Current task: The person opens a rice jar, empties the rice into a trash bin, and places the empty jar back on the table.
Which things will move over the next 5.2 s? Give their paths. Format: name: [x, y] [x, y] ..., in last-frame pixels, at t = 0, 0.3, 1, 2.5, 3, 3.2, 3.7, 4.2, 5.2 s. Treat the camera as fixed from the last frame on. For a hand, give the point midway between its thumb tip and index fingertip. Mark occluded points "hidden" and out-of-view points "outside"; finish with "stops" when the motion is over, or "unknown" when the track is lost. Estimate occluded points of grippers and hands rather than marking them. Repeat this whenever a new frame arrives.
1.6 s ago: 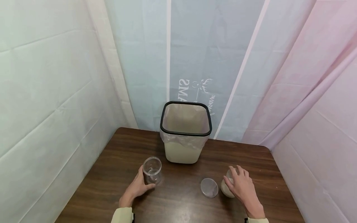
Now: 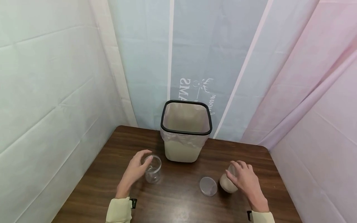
clear plastic rice jar: [231, 178] [231, 176] [229, 173] [215, 165] [211, 163] [209, 162] [206, 160] [203, 161] [197, 159]
clear round jar lid: [235, 170] [236, 168] [235, 166] [225, 157] [223, 154] [221, 153] [218, 152] [216, 154] [208, 155]
left hand: [154, 156] [160, 154] [172, 161] [196, 166] [193, 162] [192, 161] [192, 158] [191, 156] [186, 154]
right hand: [232, 169] [233, 166] [233, 162] [221, 153] [219, 150] [218, 149] [216, 146] [214, 149] [207, 150]

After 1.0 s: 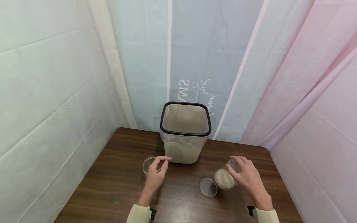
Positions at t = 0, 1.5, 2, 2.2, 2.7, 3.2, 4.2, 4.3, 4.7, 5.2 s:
clear plastic rice jar: [229, 174] [214, 166] [211, 164] [209, 163] [205, 161] [203, 162] [196, 160] [196, 161] [195, 162] [195, 164]
clear round jar lid: [235, 166] [225, 157] [222, 155] [220, 154] [217, 153] [215, 155] [207, 156] [206, 156] [204, 160] [206, 160]
left hand: [171, 162] [196, 167] [192, 163] [192, 162] [191, 159] [190, 157] [186, 155] stops
right hand: [233, 163] [220, 153] [218, 150] [217, 149] [215, 147] [213, 149] [206, 150] [205, 152] [202, 158] [203, 157]

